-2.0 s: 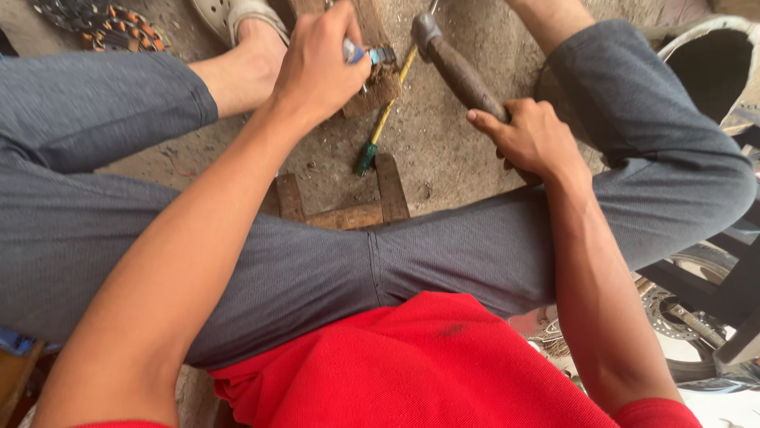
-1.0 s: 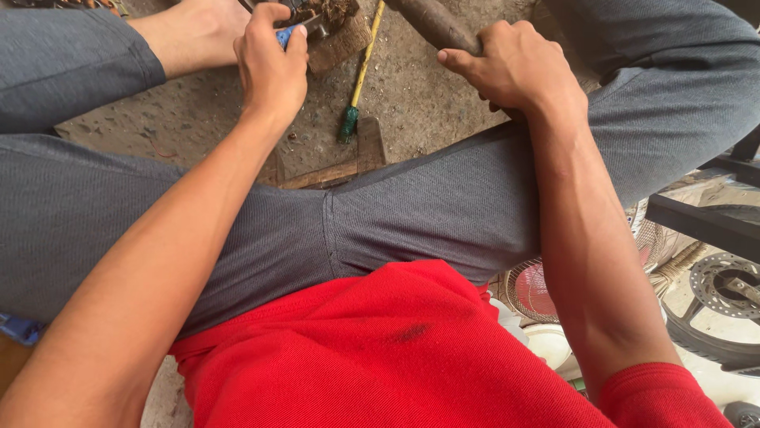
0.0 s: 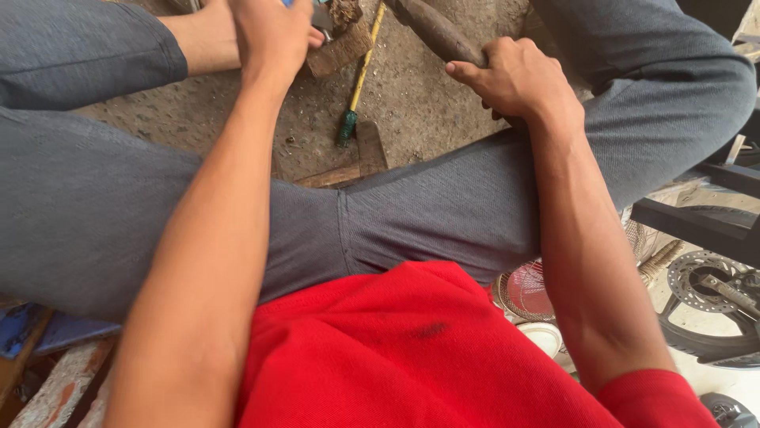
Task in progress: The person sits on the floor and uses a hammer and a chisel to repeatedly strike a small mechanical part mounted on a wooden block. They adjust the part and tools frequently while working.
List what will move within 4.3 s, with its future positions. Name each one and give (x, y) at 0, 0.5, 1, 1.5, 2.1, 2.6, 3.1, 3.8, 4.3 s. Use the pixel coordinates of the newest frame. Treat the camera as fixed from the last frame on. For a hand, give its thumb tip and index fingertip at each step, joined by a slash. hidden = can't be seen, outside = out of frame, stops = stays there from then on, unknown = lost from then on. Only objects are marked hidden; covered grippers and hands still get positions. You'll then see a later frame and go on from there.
wooden-handled hammer: (449, 39) (436, 55) (462, 3) stops
blue-handled chisel: (306, 10) (351, 62) (581, 23) (603, 74) (602, 114) (579, 113) (462, 62) (391, 35) (384, 41)
motor stator with blue rim and shaft: (338, 12) (338, 12) (355, 29) (357, 6) (398, 29) (375, 16) (335, 16) (341, 12) (344, 14)
left hand: outside (349, 32)/(345, 43) (336, 66)/(323, 14) (337, 23)/outside (357, 35)/(362, 12) (346, 39)/outside (322, 40)/(323, 1) (330, 37)/outside (338, 47)/outside
right hand: (455, 60)/(486, 79) (429, 93)/(435, 52) (556, 65)/(537, 68) (590, 101)/(572, 91) (570, 135)/(579, 113) (554, 126)/(581, 102) (460, 73)/(457, 51) (404, 44)/(400, 20) (389, 50)/(388, 22)

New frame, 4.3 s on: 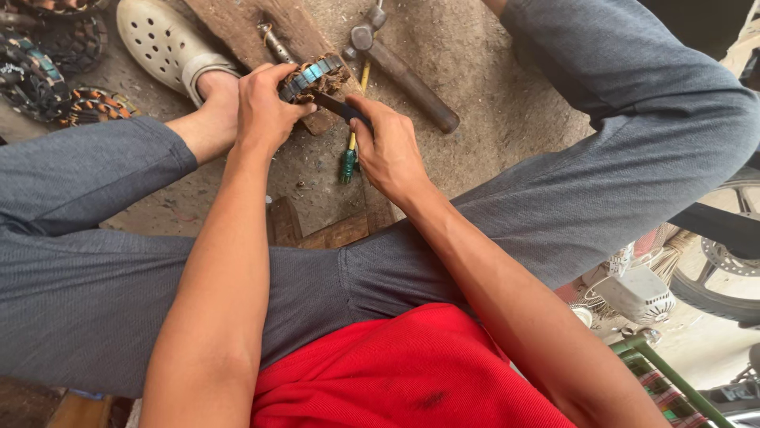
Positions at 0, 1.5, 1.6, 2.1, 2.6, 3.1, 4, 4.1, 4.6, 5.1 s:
wooden-handled hammer: (405, 80) (405, 80) (405, 80) (401, 51) (411, 143) (382, 151) (366, 143) (387, 160) (406, 102) (450, 67)
blue-handled chisel: (348, 112) hidden (333, 122) (326, 119) (340, 113) hidden hidden hidden (331, 115) (260, 107)
motor stator with blue rim and shaft: (311, 78) (322, 71) (329, 69) (326, 63) (333, 82) (332, 76) (327, 77) (332, 107) (329, 81) (321, 74)
left hand: (311, 107)/(295, 67) (330, 97)/(305, 63) (328, 96)/(310, 60) (325, 90)/(311, 49) (331, 97)/(320, 68) (331, 98)/(318, 67) (334, 105)/(321, 71) (334, 106)/(320, 68) (337, 102)/(316, 71) (272, 94)/(282, 94)
right hand: (354, 119)/(349, 94) (343, 73)/(348, 69) (370, 46)/(375, 59) (388, 84)/(413, 72) (429, 154)/(439, 123) (416, 169)/(433, 134) (422, 166)/(442, 143) (426, 164)/(456, 141) (425, 122)/(453, 118) (435, 74)/(462, 99)

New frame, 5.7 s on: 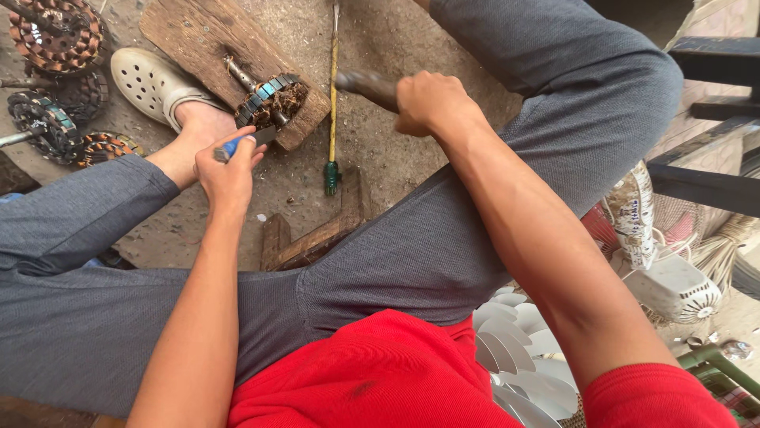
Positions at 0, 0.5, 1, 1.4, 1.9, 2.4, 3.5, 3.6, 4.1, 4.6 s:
wooden-handled hammer: (385, 93) (384, 81) (393, 111) (386, 90) (386, 95) (350, 76) (385, 59) (388, 59) (366, 108) (366, 108)
blue-handled chisel: (242, 144) (246, 146) (278, 144) (277, 139) (274, 133) (273, 119) (249, 107) (231, 118) (352, 162) (446, 167)
motor stator with blue rim and shaft: (270, 100) (270, 100) (270, 100) (270, 100) (270, 100) (270, 100) (270, 100) (270, 100) (270, 100) (293, 124)
left hand: (247, 137)/(252, 127) (260, 141)/(258, 130) (286, 134)/(275, 129) (284, 138)/(276, 134) (282, 125)/(273, 123) (281, 102)/(280, 120) (264, 108)/(265, 117) (242, 111)/(236, 105) (341, 177)/(338, 183) (291, 146)/(270, 112)
right hand: (404, 126)/(412, 104) (411, 108)/(412, 84) (421, 126)/(417, 115) (406, 109)/(408, 96) (406, 116)/(407, 108) (388, 125)/(371, 74) (404, 97)/(420, 76) (408, 97)/(420, 65) (354, 182)/(334, 146) (474, 174)/(480, 154)

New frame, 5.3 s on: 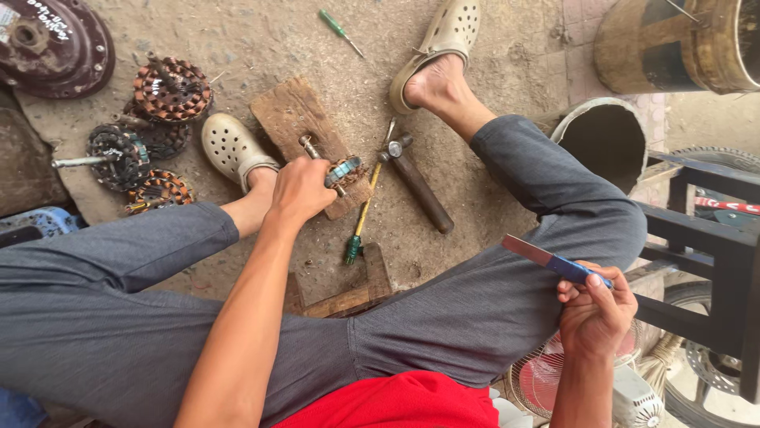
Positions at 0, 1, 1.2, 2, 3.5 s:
blue-handled chisel: (555, 263) (463, 221) (376, 203) (347, 198) hidden
motor stator with blue rim and shaft: (342, 172) (337, 181) (339, 182) (333, 177) (324, 186)
left hand: (323, 189)/(322, 179) (328, 198)/(322, 161) (326, 201)/(322, 161) (322, 192)/(328, 163) (333, 186)/(327, 181)
right hand: (594, 274)/(590, 276) (494, 232)/(477, 220) (405, 214)/(388, 197) (356, 206)/(355, 190) (338, 180)/(349, 172)

